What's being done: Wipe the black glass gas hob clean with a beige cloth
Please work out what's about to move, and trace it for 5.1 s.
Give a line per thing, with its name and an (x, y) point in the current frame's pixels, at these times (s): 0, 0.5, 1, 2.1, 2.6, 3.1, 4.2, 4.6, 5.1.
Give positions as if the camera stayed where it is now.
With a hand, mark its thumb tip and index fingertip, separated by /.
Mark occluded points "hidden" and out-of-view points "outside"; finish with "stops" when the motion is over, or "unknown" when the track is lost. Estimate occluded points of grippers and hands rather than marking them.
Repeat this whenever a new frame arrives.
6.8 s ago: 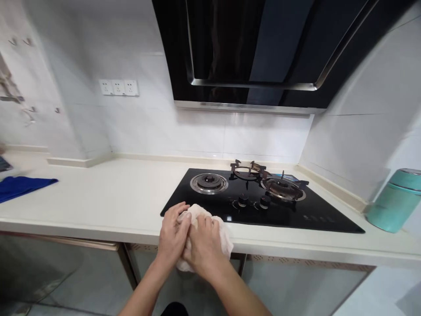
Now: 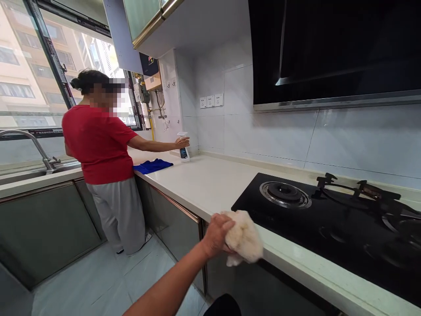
beige cloth: (242, 236) (234, 232) outside (301, 222) (318, 256) (398, 295) (354, 272) outside outside
left hand: (240, 254)/(235, 224) (233, 238)/(227, 215) outside (320, 222)/(312, 202) (350, 276)/(335, 242) outside (263, 218)/(260, 206) stops

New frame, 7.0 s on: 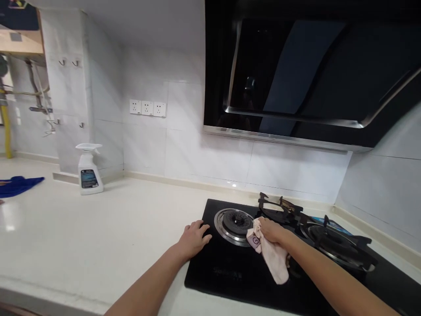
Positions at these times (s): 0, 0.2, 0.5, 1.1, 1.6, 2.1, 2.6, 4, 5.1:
beige cloth: (270, 248) (271, 241) (258, 220) (223, 208) (221, 226) (251, 248) (214, 244) (229, 209) (244, 256)
left hand: (209, 234)/(209, 226) (209, 236)/(210, 228) (210, 236)/(211, 228) (203, 218)/(203, 210) (196, 213)/(198, 211) (199, 215)/(202, 216) (201, 219)/(204, 223) (208, 233)/(209, 224) (196, 216)/(196, 221)
right hand: (257, 231)/(259, 226) (255, 224)/(256, 219) (242, 211)/(243, 207) (215, 214)/(212, 211) (222, 244)/(215, 249) (239, 248)/(236, 235) (203, 251)/(200, 239) (218, 206)/(222, 201) (230, 252)/(227, 240)

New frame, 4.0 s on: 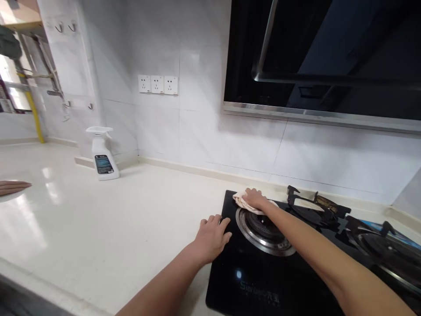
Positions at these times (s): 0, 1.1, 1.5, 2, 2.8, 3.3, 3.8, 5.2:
beige cloth: (250, 203) (275, 266) (212, 310) outside outside outside (302, 244) (304, 243)
left hand: (228, 231)/(229, 220) (214, 211)/(213, 214) (213, 214)/(212, 214) stops
right hand: (238, 198)/(242, 193) (257, 259)/(252, 243) outside/(187, 295) (298, 307)/(291, 280) outside outside/(267, 315) (305, 247)/(293, 230) (283, 243)/(283, 227)

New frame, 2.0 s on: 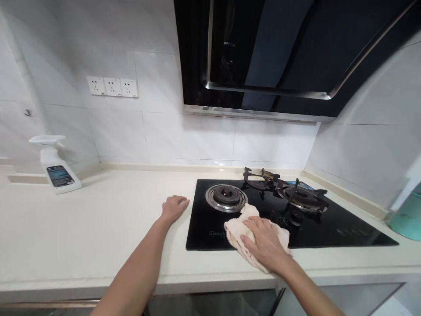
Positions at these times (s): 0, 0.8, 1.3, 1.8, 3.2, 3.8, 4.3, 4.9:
beige cloth: (255, 238) (299, 246) (236, 250) (251, 205) (252, 203) (263, 239) (331, 245) (303, 210)
right hand: (243, 236)/(241, 225) (289, 240)/(287, 233) (230, 260)/(224, 244) (252, 206)/(246, 198) (239, 207)/(239, 198) (267, 250)/(258, 237) (326, 242)/(315, 228) (289, 205)/(286, 201)

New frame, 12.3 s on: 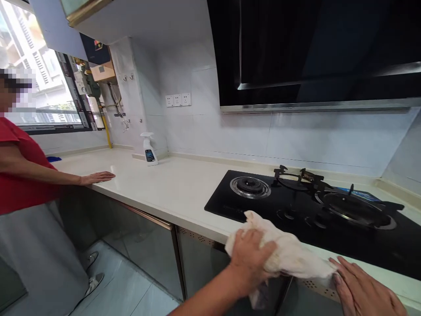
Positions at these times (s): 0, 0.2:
beige cloth: (273, 252) (218, 233)
left hand: (282, 277)/(276, 246) (217, 245)/(218, 222)

